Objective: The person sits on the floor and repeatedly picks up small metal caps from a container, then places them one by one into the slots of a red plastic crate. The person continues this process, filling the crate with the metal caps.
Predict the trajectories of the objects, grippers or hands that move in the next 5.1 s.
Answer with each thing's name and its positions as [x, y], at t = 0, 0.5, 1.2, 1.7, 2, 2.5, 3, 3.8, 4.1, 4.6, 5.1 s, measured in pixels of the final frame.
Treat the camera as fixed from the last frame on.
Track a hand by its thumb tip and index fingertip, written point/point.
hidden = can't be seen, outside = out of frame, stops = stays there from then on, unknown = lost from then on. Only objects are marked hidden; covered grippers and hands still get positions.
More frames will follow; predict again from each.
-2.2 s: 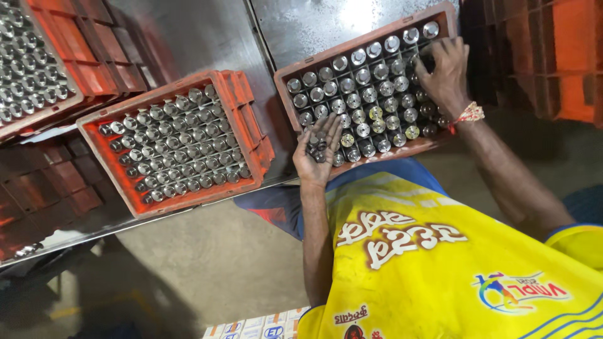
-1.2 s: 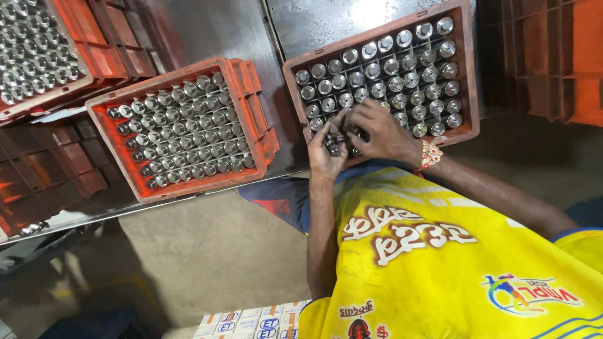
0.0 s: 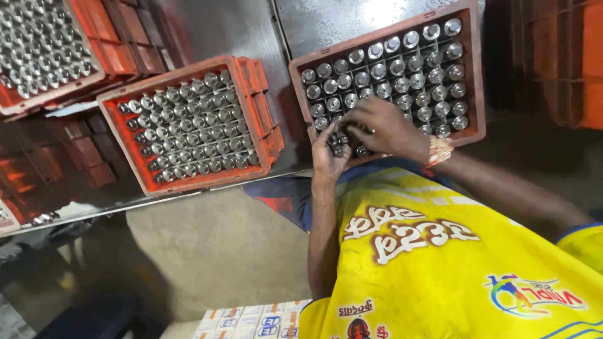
left hand: [332, 122]/[340, 119] [332, 125]/[353, 118] [325, 126]/[343, 115] [333, 126]/[348, 118] [335, 129]/[357, 122] [331, 128]/[352, 122] [337, 128]/[350, 124] [340, 126]/[362, 121] [332, 125]/[353, 119] [328, 122]/[347, 116] [327, 128]/[346, 118]
right hand: [358, 127]/[356, 118] [435, 89]/[437, 78] [454, 90]/[453, 80] [358, 140]/[356, 131] [421, 87]/[431, 85] [434, 94]/[438, 84] [358, 140]/[357, 130] [379, 128]/[378, 120] [418, 83]/[424, 81] [420, 101]/[421, 81] [376, 120]/[372, 110]

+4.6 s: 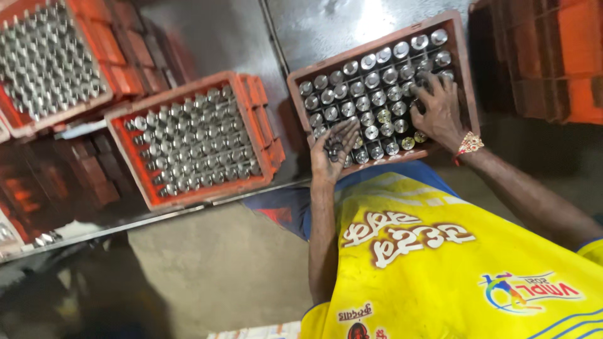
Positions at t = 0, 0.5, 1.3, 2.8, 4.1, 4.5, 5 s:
left hand: [326, 132]/[345, 125] [326, 137]/[344, 127] [323, 138]/[340, 128] [334, 133]/[354, 123] [324, 135]/[342, 122] [327, 132]/[344, 122] [315, 135]/[333, 126]
right hand: [414, 108]/[413, 89] [372, 126]/[368, 117] [393, 102]/[400, 95] [361, 147]/[361, 134] [367, 123]/[366, 113] [353, 145]/[350, 134] [372, 121]/[365, 108]

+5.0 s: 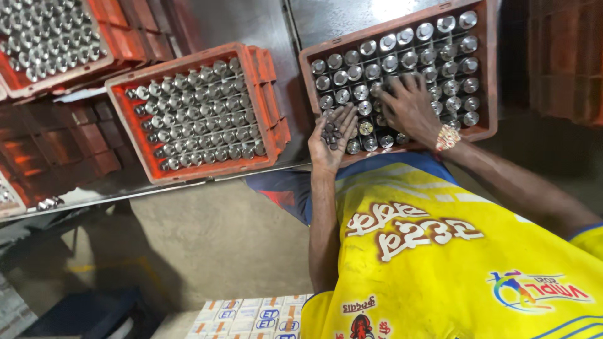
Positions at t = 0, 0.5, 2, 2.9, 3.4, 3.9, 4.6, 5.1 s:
handful of small dark metal caps: [331, 134] [339, 137] [325, 134] [333, 141] [322, 140] [310, 142] [312, 145] [308, 143]
left hand: [324, 117]/[342, 109] [330, 116]/[341, 112] [318, 122]/[332, 109] [325, 122]/[337, 115] [314, 125]/[331, 116] [300, 130]/[315, 117] [301, 131]/[316, 117] [296, 132]/[310, 117]
right hand: [385, 106]/[378, 91] [353, 130]/[347, 119] [364, 112]/[362, 104] [345, 134]/[344, 126] [345, 104]/[349, 97] [342, 114]/[342, 105] [335, 104]/[336, 98] [340, 114]/[334, 103]

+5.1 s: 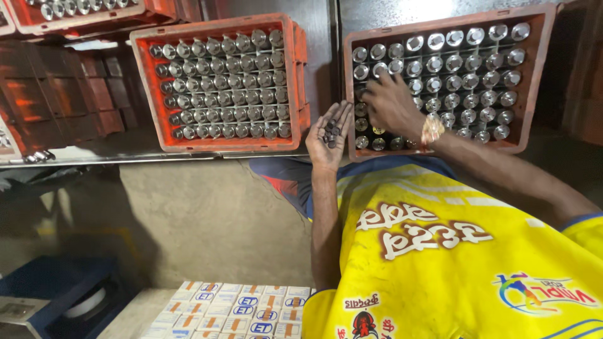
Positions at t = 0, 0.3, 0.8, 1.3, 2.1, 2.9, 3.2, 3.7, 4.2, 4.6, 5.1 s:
handful of small dark metal caps: [331, 133] [338, 135] [340, 137] [333, 131] [340, 129] [337, 131] [344, 130] [349, 129] [350, 127] [350, 126] [357, 129]
left hand: [321, 120]/[338, 107] [325, 118]/[334, 119] [329, 116]/[342, 111] [321, 120]/[336, 111] [331, 117]/[348, 106] [329, 118]/[345, 109] [335, 115]/[350, 106] [344, 114]/[361, 105] [344, 112]/[361, 104] [343, 112]/[360, 103] [349, 111]/[369, 105]
right hand: [371, 108]/[366, 96] [352, 127]/[343, 118] [354, 128]/[354, 119] [369, 125]/[366, 113] [363, 129]/[365, 119] [386, 129]/[385, 120] [366, 120]/[364, 110] [402, 109]/[408, 102] [402, 131]/[398, 115] [389, 118]/[385, 109] [397, 111]/[401, 104]

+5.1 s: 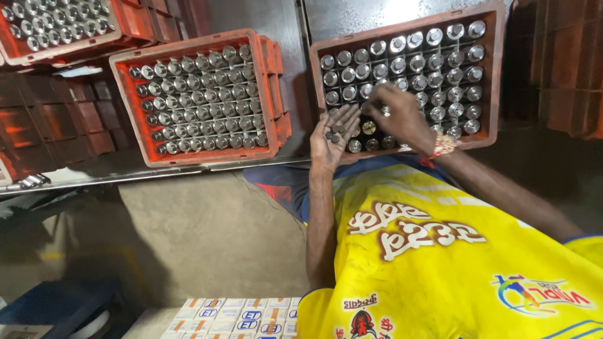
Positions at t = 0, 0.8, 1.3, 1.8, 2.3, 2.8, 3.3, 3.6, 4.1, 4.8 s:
handful of small dark metal caps: [334, 134] [336, 136] [335, 135] [340, 137] [348, 142] [345, 138] [347, 141] [352, 143] [344, 142] hidden
left hand: [325, 116]/[344, 109] [325, 113]/[343, 108] [330, 119]/[350, 114] [325, 116]/[351, 115] [336, 114]/[363, 116] [337, 116]/[359, 116] [337, 113]/[364, 113] [340, 114]/[367, 114] [336, 114]/[359, 115] [336, 116]/[357, 115]
right hand: [368, 113]/[370, 106] [351, 132]/[349, 120] [401, 113]/[405, 106] [364, 129]/[362, 119] [363, 139]/[364, 129] [418, 118]/[419, 106] [371, 130]/[371, 119] [366, 140]/[365, 128] [434, 119]/[439, 108] [349, 147]/[346, 135]

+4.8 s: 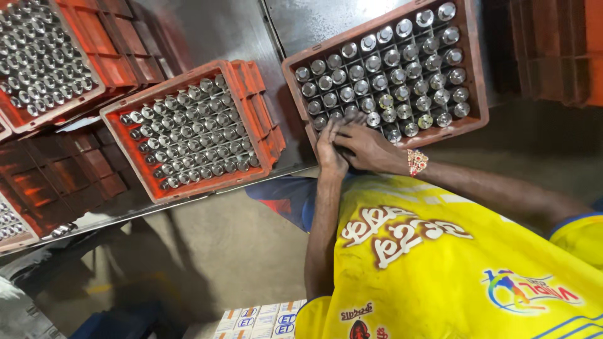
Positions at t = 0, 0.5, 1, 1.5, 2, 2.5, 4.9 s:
left hand: [325, 121]/[345, 116] [325, 120]/[340, 118] [333, 116]/[356, 111] [331, 119]/[354, 112] [327, 121]/[346, 115] [308, 135]/[321, 128] [285, 141]/[291, 136]
right hand: [341, 152]/[336, 140] [439, 89]/[445, 85] [369, 126]/[368, 115] [438, 87]/[442, 82] [461, 105]/[460, 92] outside unknown

